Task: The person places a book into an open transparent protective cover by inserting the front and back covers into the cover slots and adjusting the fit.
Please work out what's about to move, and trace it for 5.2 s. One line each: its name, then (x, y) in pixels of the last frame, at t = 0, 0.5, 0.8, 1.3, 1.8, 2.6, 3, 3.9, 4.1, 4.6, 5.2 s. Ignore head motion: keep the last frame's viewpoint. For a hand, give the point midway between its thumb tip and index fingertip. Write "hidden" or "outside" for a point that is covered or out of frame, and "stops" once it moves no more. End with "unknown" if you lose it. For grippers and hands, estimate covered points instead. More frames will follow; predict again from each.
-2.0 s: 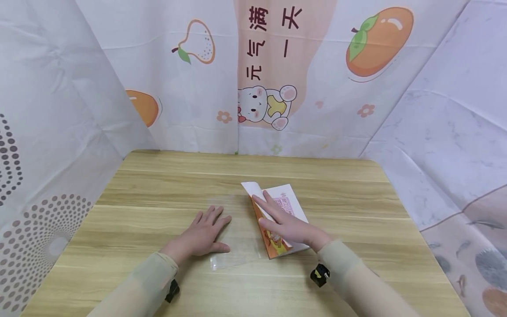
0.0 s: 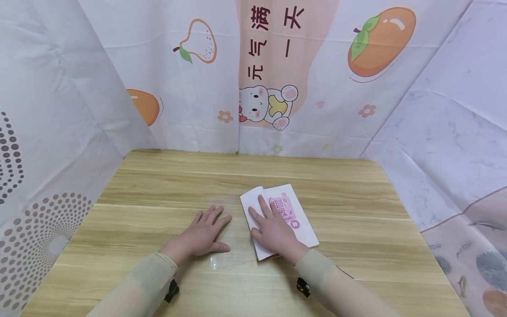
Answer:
right hand: (255, 220) (254, 221) (252, 220) (250, 222) (248, 223) (246, 224) (244, 224) (243, 225) stops

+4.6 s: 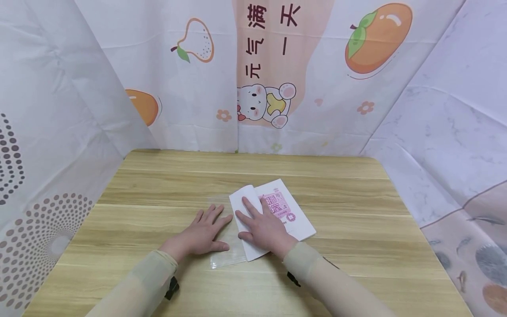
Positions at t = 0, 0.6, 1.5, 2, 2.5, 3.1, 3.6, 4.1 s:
right hand: (241, 225) (240, 224) (238, 222) (238, 221) (238, 221) (244, 215) (256, 213) (261, 217)

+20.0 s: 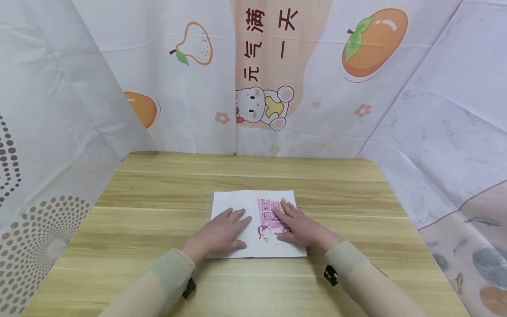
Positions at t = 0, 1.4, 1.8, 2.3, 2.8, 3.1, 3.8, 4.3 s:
right hand: (280, 224) (291, 205) (294, 203) (299, 199) (309, 194) (304, 194) (287, 200) (273, 208)

